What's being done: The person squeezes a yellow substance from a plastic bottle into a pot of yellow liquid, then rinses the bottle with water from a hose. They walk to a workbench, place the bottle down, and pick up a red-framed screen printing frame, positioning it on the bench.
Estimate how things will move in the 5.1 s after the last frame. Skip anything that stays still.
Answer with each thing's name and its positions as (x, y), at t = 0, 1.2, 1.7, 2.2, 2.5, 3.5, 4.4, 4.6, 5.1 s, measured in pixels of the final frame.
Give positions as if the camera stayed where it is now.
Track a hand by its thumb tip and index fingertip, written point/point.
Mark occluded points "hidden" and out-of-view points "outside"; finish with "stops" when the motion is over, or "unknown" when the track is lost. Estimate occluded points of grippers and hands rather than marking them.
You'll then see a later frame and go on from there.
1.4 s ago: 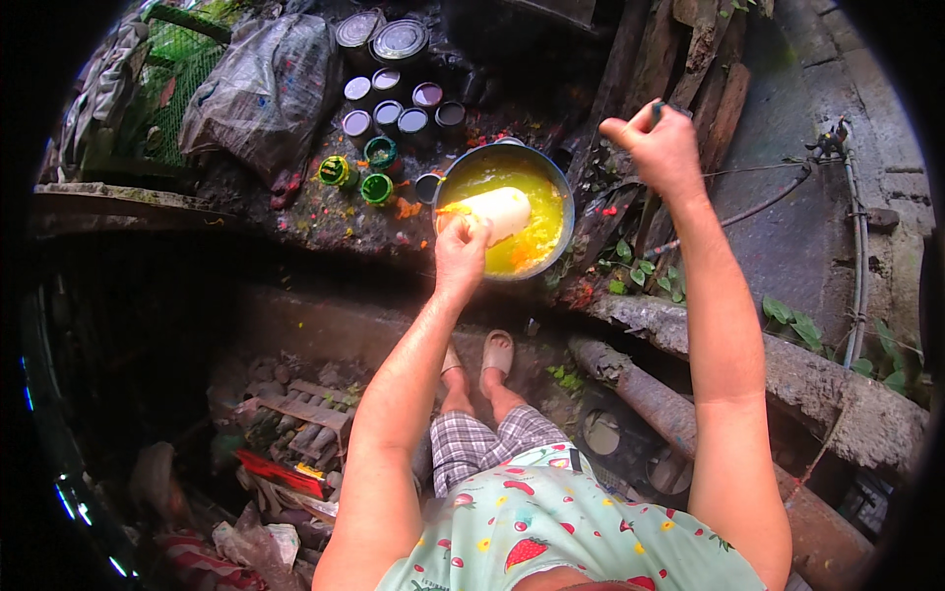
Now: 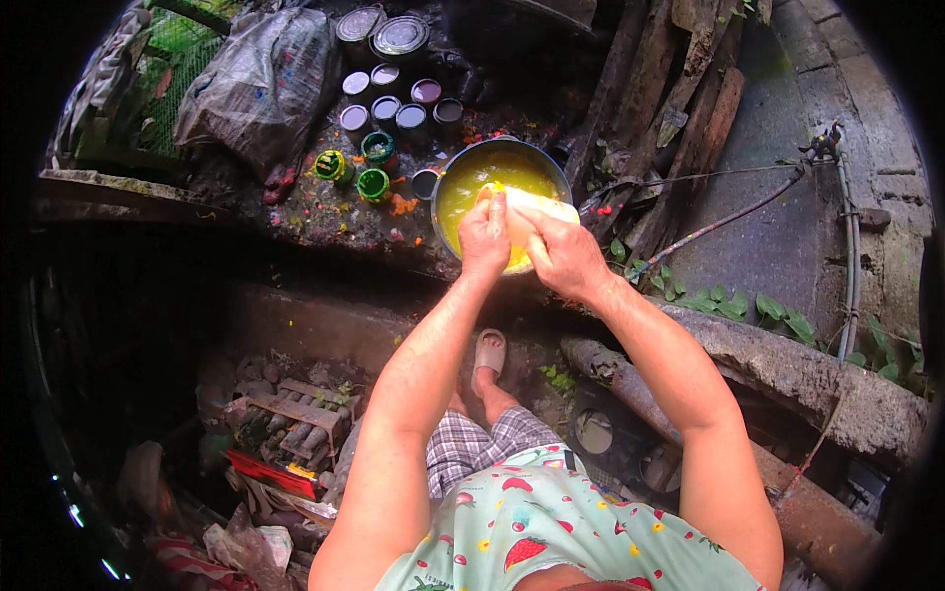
white plastic bottle: (532, 216) (503, 225) (529, 237) (491, 211) (502, 210) (494, 219) (488, 215) (486, 214) (509, 220)
left hand: (499, 196)/(506, 212) (521, 247)/(511, 244) (526, 254)/(501, 259) (513, 237)/(488, 243) (516, 235)/(493, 239) (515, 245)/(495, 252) (510, 244)/(492, 246) (507, 241)/(484, 246) (502, 244)/(496, 234)
right hand: (527, 236)/(517, 199) (520, 218)/(526, 219) (548, 179)/(521, 159) (514, 229)/(513, 218) (514, 218)/(514, 191) (515, 236)/(517, 228) (511, 219)/(515, 212) (510, 230)/(517, 225) (539, 181)/(512, 155)

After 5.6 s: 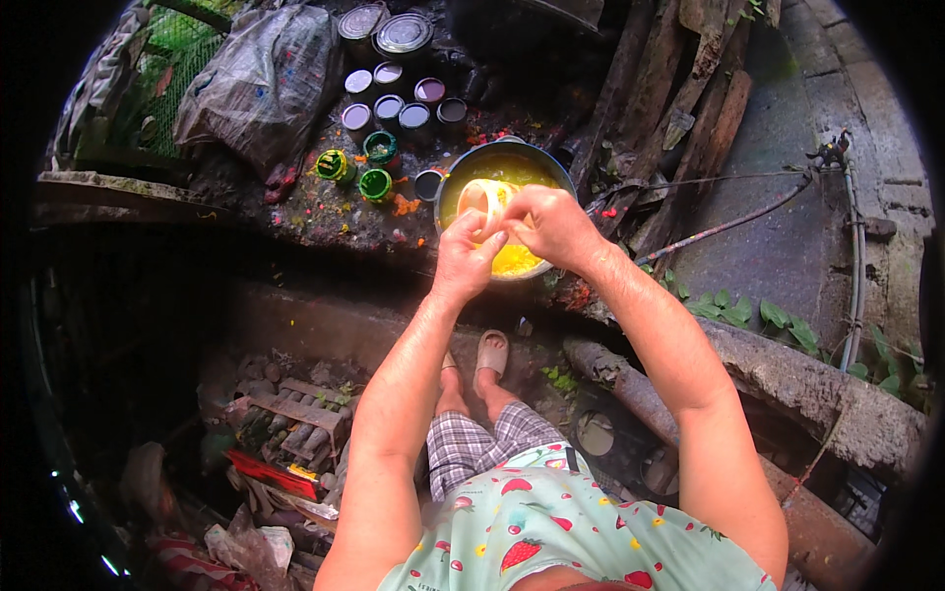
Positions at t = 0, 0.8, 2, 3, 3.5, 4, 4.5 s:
white plastic bottle: (495, 207) (498, 206) (543, 197) (524, 195) (511, 188) (522, 185) (519, 201)
dark rubber water hose: (700, 235) (696, 233) (734, 243) (672, 242) (703, 264) (712, 253) (703, 268)
left hand: (506, 237)/(497, 230) (504, 235)/(495, 228) (541, 197)/(539, 193) (508, 199)/(510, 188) (523, 219)/(520, 199) (524, 219)/(520, 208) (534, 211)/(532, 209)
right hand: (512, 223)/(509, 211) (511, 202)/(511, 193) (559, 186)/(538, 173) (472, 217)/(469, 206) (526, 206)/(507, 193) (525, 228)/(520, 207) (541, 202)/(534, 194)

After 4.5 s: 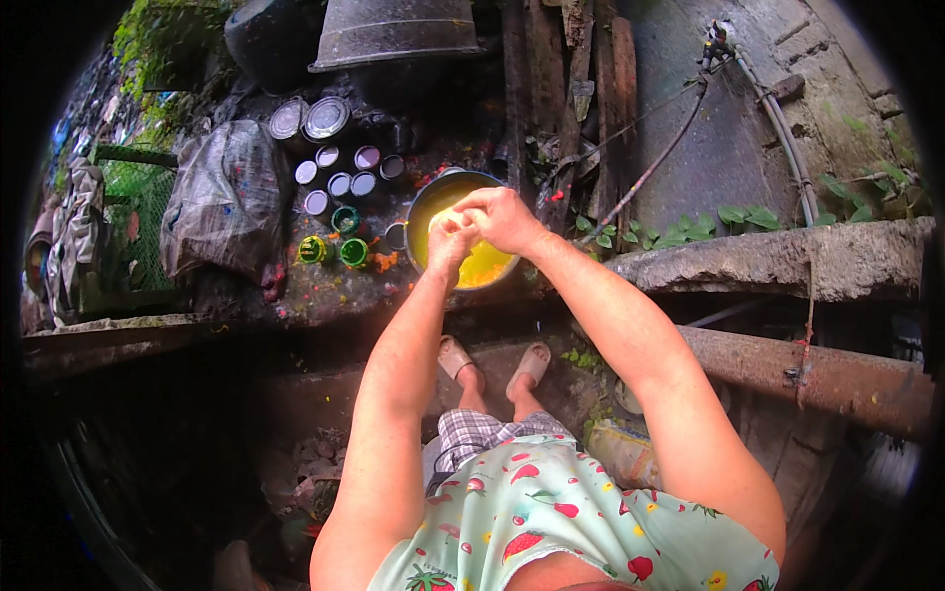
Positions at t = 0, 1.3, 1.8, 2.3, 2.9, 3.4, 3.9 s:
white plastic bottle: (455, 220) (486, 205) (447, 222) (456, 215) (478, 204) (446, 225) (460, 216)
dark rubber water hose: (620, 204) (605, 187) (605, 199) (609, 217) (620, 210) (618, 219) (618, 194)
left hand: (474, 223)/(474, 222) (459, 223)/(465, 219) (466, 232)/(468, 217) (443, 216)/(441, 213) (459, 216)/(457, 214) (423, 232)/(423, 222) (447, 237)/(435, 216)
right hand: (465, 214)/(459, 210) (464, 237)/(450, 210) (453, 240)/(442, 230) (418, 263)/(415, 257) (467, 228)/(455, 220) (417, 256)/(404, 241) (407, 229)/(402, 219)

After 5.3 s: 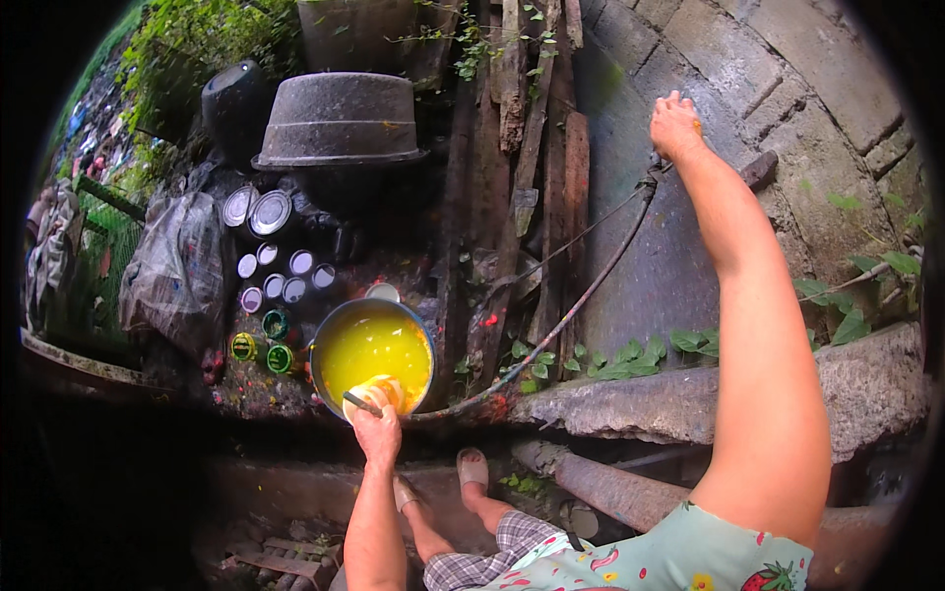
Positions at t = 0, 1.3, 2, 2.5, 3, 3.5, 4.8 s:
white plastic bottle: (375, 396) (384, 375) (347, 338) (326, 299) (316, 277) (320, 281) (341, 295)
dark rubber water hose: (561, 322) (563, 325) (515, 337) (552, 356) (550, 339) (542, 334) (550, 334)
left hand: (386, 398)/(377, 396) (423, 391)/(400, 381) (382, 340)/(366, 336) (343, 324)/(336, 323) (337, 301)/(334, 290) (337, 309)/(334, 300) (371, 319)/(313, 292)
right hand: (666, 132)/(665, 113) (335, 315)/(342, 308) (354, 326)/(366, 327) (344, 322)/(345, 311) (329, 279)/(339, 273) (329, 278)/(343, 273) (337, 328)/(337, 298)

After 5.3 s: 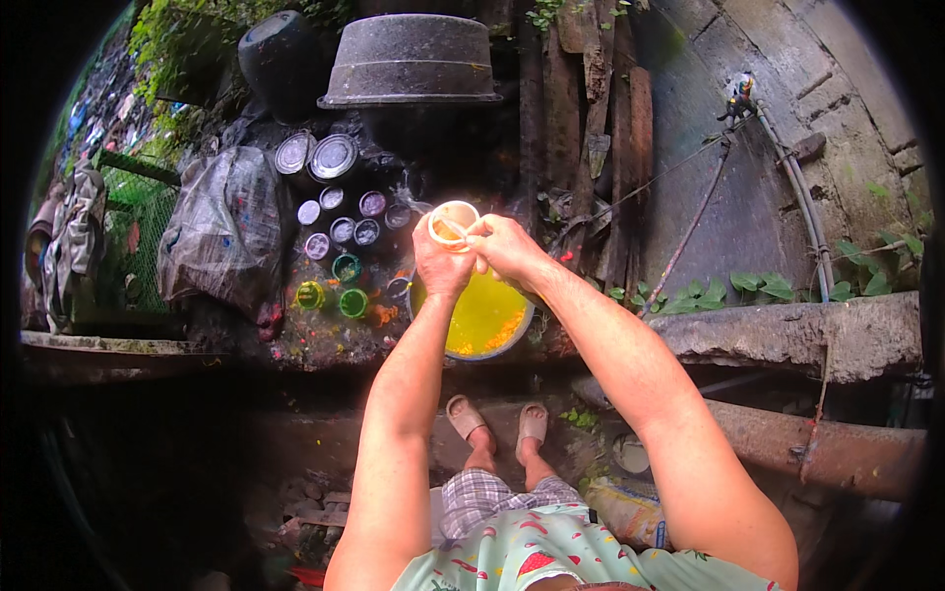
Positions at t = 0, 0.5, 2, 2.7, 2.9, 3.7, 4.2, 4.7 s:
white plastic bottle: (453, 229) (455, 231) (459, 251) (471, 228) (456, 237) (434, 234) (446, 243) (455, 257)
left hand: (478, 241)/(434, 213) (478, 246)/(431, 225) (467, 238)/(439, 215) (475, 214)/(467, 209) (470, 233)/(436, 211) (435, 259)/(414, 215) (450, 264)/(433, 219) (471, 282)/(442, 229)
right hand: (471, 240)/(470, 239) (474, 235)/(477, 231) (474, 265)/(482, 246) (479, 277)/(480, 251) (494, 258)/(493, 248) (487, 274)/(489, 272) (478, 267)/(481, 265) (479, 261)/(482, 254)

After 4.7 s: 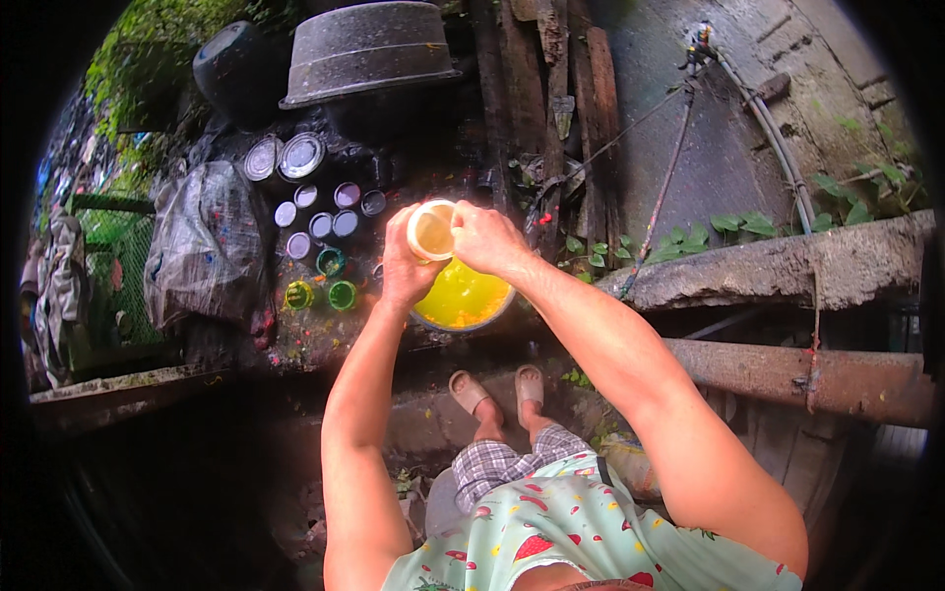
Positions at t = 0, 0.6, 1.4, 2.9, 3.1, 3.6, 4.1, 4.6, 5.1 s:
white plastic bottle: (434, 230) (437, 237) (482, 260) (461, 245) (462, 247) (463, 244) (434, 218) (406, 235) (404, 240)
dark rubber water hose: (651, 230) (659, 236) (671, 221) (667, 214) (666, 216) (668, 213) (665, 208) stops
left hand: (454, 253)/(417, 206) (465, 265)/(431, 219) (497, 258)/(462, 221) (462, 257)/(447, 206) (462, 258)/(450, 207) (468, 248)/(451, 207) (448, 232)/(423, 197) (430, 229)/(409, 198) (431, 226)/(416, 199)
right hand: (458, 231)/(460, 224) (455, 240)/(455, 229) (476, 214)/(459, 219) (467, 218)/(460, 219) (468, 226)/(460, 219) (473, 219)/(472, 215) (485, 228)/(485, 226) (479, 232)/(478, 231) (467, 233)/(471, 232)

